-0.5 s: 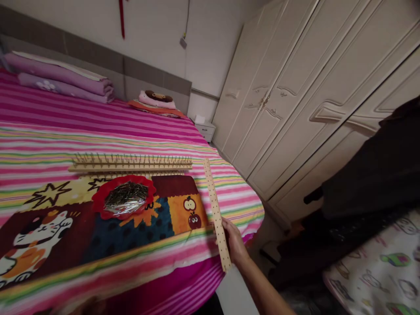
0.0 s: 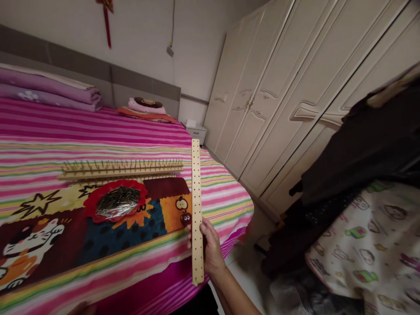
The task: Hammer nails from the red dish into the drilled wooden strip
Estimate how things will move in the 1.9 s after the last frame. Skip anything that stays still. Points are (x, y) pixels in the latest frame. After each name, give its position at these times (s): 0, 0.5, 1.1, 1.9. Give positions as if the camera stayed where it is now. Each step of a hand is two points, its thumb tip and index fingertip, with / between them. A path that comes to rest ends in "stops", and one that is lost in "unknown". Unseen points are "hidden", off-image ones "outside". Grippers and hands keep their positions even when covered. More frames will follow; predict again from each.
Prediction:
drilled wooden strip: (197, 213) (198, 217) (132, 244) (114, 236)
right hand: (201, 223)/(197, 217) (201, 228)/(200, 221) (122, 253)/(131, 249) outside

